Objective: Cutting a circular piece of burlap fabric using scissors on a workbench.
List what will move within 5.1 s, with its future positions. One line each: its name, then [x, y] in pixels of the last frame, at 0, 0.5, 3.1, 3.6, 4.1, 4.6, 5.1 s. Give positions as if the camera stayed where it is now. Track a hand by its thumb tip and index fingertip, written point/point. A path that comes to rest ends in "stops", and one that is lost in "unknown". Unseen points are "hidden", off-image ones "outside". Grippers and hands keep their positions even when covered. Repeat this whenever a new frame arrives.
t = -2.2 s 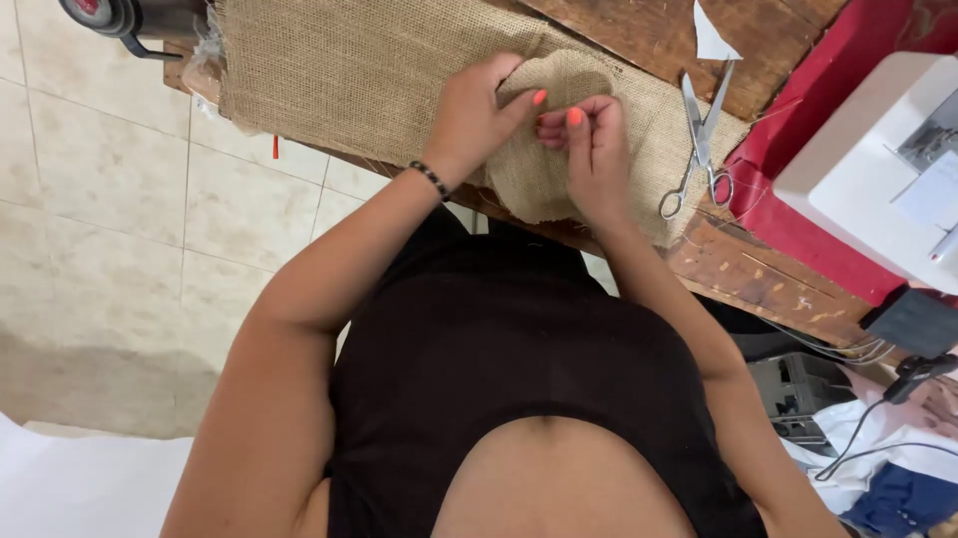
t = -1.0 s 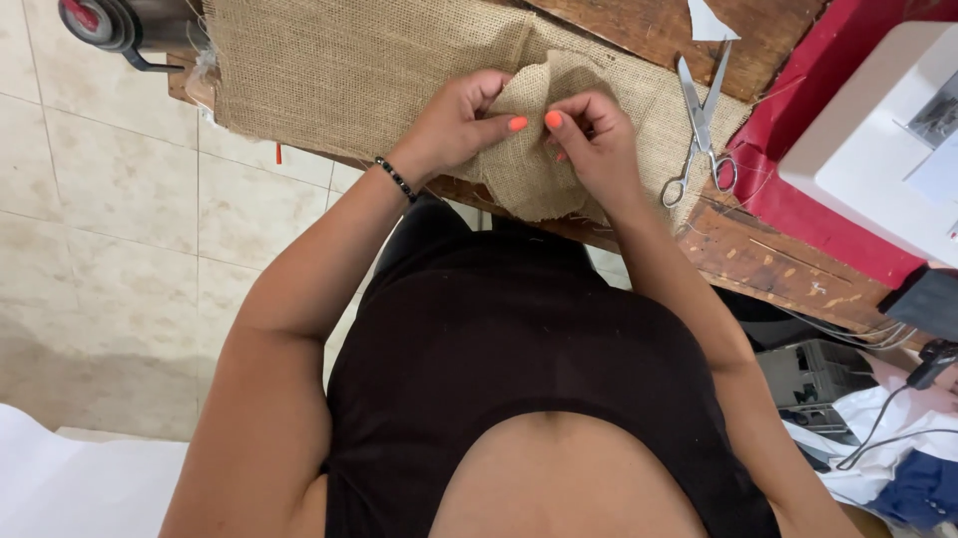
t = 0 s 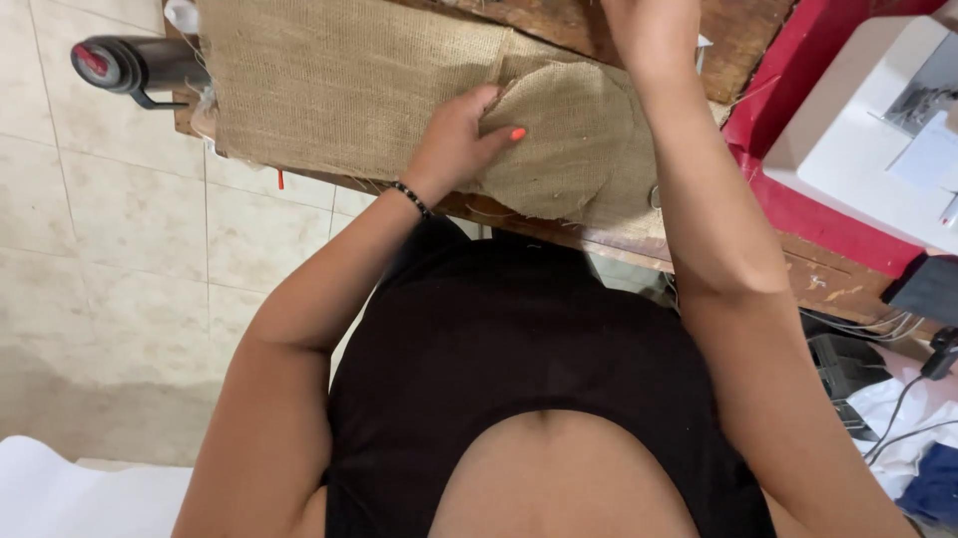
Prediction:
round burlap piece: [551, 139] [546, 139] [605, 186] [587, 164] [505, 159] [571, 91] [644, 15]
long rectangular burlap strip: [427, 93] [427, 93] [427, 93] [427, 93] [425, 94] [475, 110] [514, 112]
left hand: [524, 134]/[506, 123] [522, 126]/[492, 133] [598, 157]/[575, 161] [597, 135]/[610, 101] [520, 117]/[537, 97] unknown

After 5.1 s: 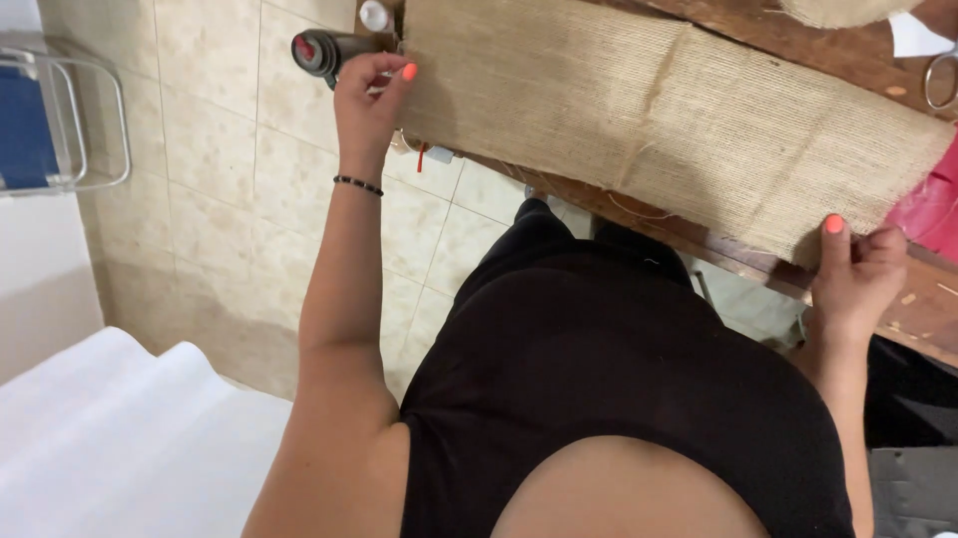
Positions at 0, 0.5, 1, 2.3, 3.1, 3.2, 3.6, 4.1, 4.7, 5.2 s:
round burlap piece: [841, 9] [841, 9] [841, 9] [841, 9] [841, 9] [841, 9] [841, 9] [841, 9] outside outside
left hand: [411, 72]/[407, 63] [416, 66]/[407, 69] [438, 80]/[418, 94] [711, 163]/[722, 85] [701, 194]/[718, 93] [696, 186]/[708, 90] [606, 102]/[583, 13] [505, 57]/outside outside outside
right hand: [833, 214]/[862, 258] [839, 217]/[868, 251] [843, 218]/[870, 241] [833, 234]/[879, 245] [772, 170]/[876, 128] [782, 175]/[888, 134] [782, 177]/[888, 138] [786, 185]/[893, 140] [894, 226]/[957, 197] [947, 264]/[952, 245]

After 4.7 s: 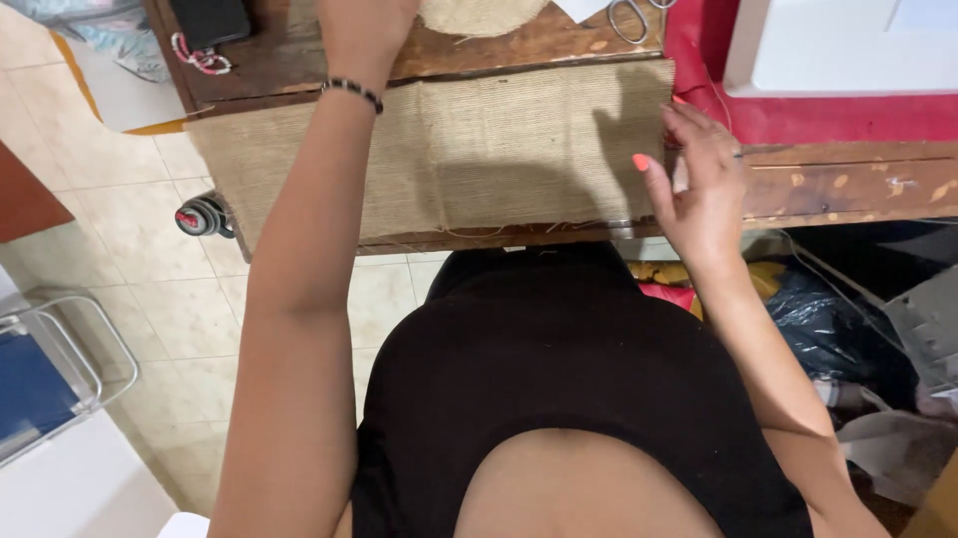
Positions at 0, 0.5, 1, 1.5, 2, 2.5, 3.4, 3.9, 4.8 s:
round burlap piece: [479, 12] [583, 67] [580, 138] [591, 142] [593, 140] [451, 142] [416, 172] [308, 190] [311, 177]
left hand: [429, 5]/[396, 9] [544, 57]/[552, 32] [524, 147]/[515, 135] [529, 157]/[522, 155] [511, 163]/[514, 148] [394, 178]/[401, 156] [324, 202]/[359, 196] [258, 218]/[227, 175] unknown
right hand: [636, 158]/[664, 113] [711, 161]/[711, 142] [645, 168]/[664, 146] [645, 163]/[672, 149] [625, 167]/[642, 133] [496, 182]/[503, 154] [398, 202]/[406, 184] [389, 237]/[364, 172] [382, 244]/[361, 180]

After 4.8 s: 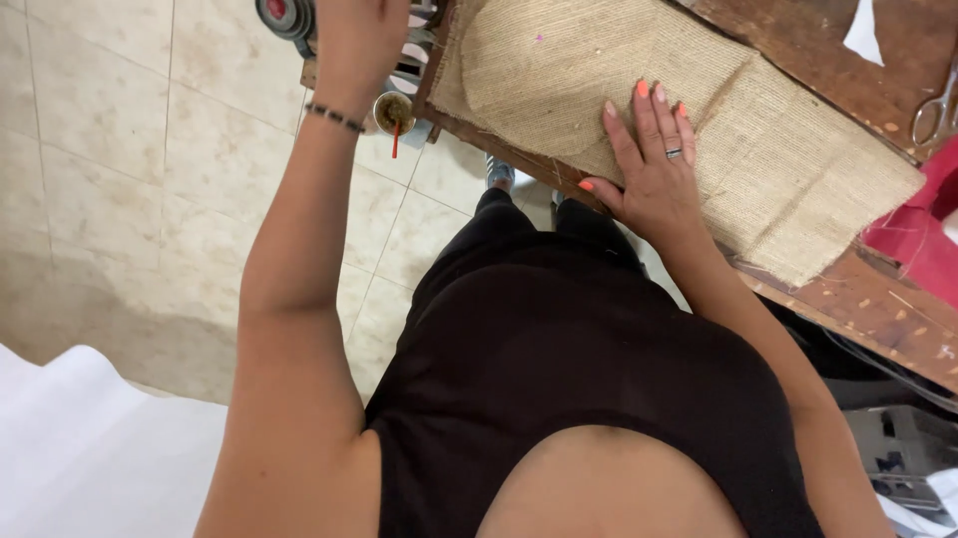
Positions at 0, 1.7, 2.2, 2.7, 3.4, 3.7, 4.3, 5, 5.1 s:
round burlap piece: [557, 67] [557, 67] [557, 67] outside outside [952, 109] outside outside outside
metal scissors: [943, 102] hidden outside outside outside outside outside outside outside

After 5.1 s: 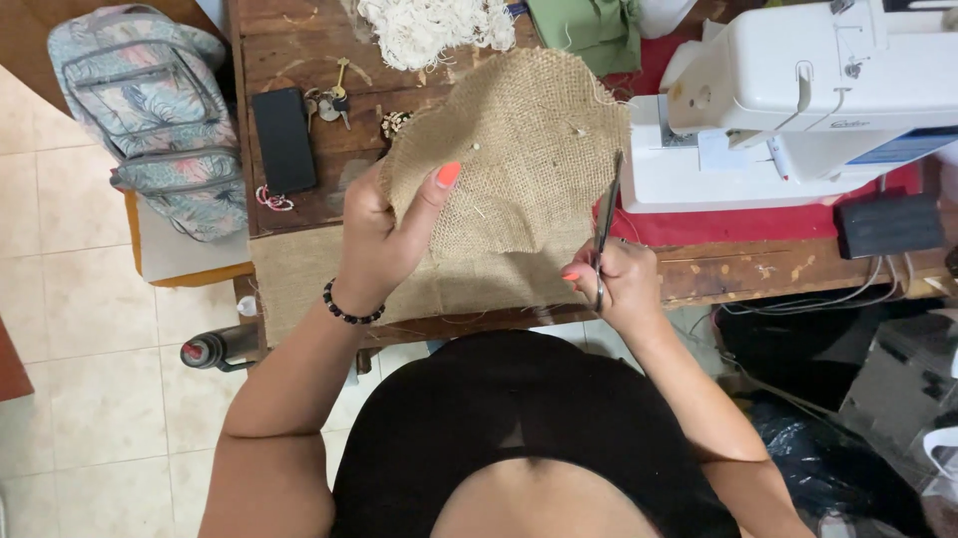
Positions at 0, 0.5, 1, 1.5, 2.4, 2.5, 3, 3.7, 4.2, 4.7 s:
round burlap piece: [509, 152] [509, 148] [510, 115] [506, 117] [522, 144] [521, 146] [519, 170] [524, 162] [498, 124] [500, 140]
metal scissors: [606, 214] [613, 193] [615, 185] [614, 219] [630, 199] [630, 203] [630, 198] [627, 198] [626, 185] [616, 175]
left hand: [443, 177]/[451, 180] [442, 177]/[451, 188] [456, 135]/[440, 160] [464, 128]/[454, 144] [477, 150]/[462, 170] [479, 149]/[466, 165] [493, 170]/[484, 176] [493, 146]/[461, 158] [466, 123]/[483, 63] [484, 129]/[456, 135]
right hand: [563, 269]/[577, 274] [567, 251]/[585, 243] [579, 241]/[590, 252] [592, 270]/[596, 253] [596, 256]/[616, 261] [593, 257]/[616, 273] [601, 252]/[621, 252] [597, 252]/[615, 254] [588, 238]/[598, 251] [585, 228]/[610, 229]

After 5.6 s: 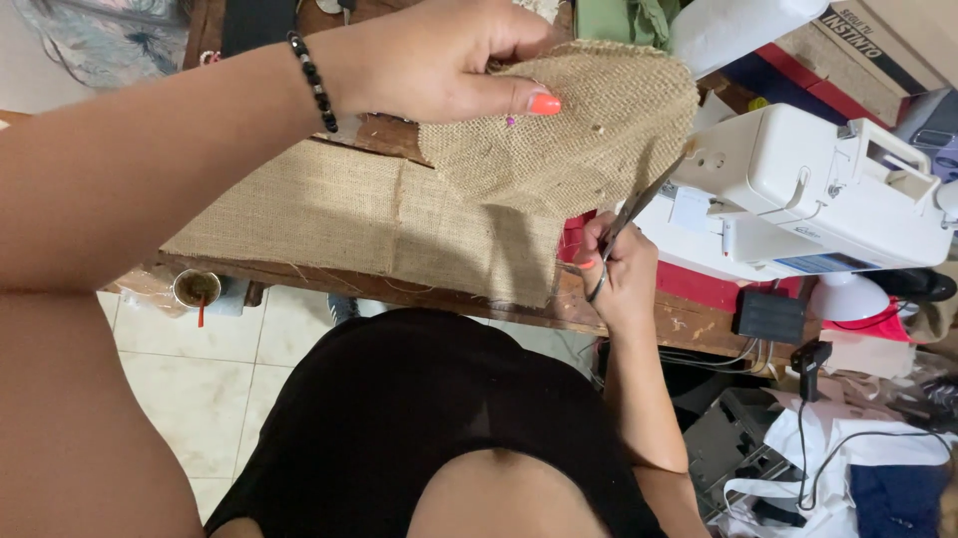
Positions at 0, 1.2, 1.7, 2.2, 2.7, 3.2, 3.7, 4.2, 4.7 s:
round burlap piece: [561, 126] [575, 98] [556, 148] [556, 114] [552, 133] [549, 118] [542, 141] [534, 151] [538, 117]
left hand: [553, 109]/[526, 104] [549, 55]/[492, 60] [555, 99]/[525, 104] [565, 78]/[595, 6] [562, 101]/[538, 100] [565, 65]/[573, 83] [570, 96]/[573, 103] [565, 133]/[598, 110] [561, 114]/[584, 108]
right hand: [589, 254]/[591, 259] [579, 243]/[570, 262] [589, 253]/[590, 260] [574, 253]/[584, 279] [591, 245]/[591, 248] [562, 250]/[573, 265] [582, 244]/[586, 260] [574, 253]/[586, 259] [578, 256]/[589, 271]

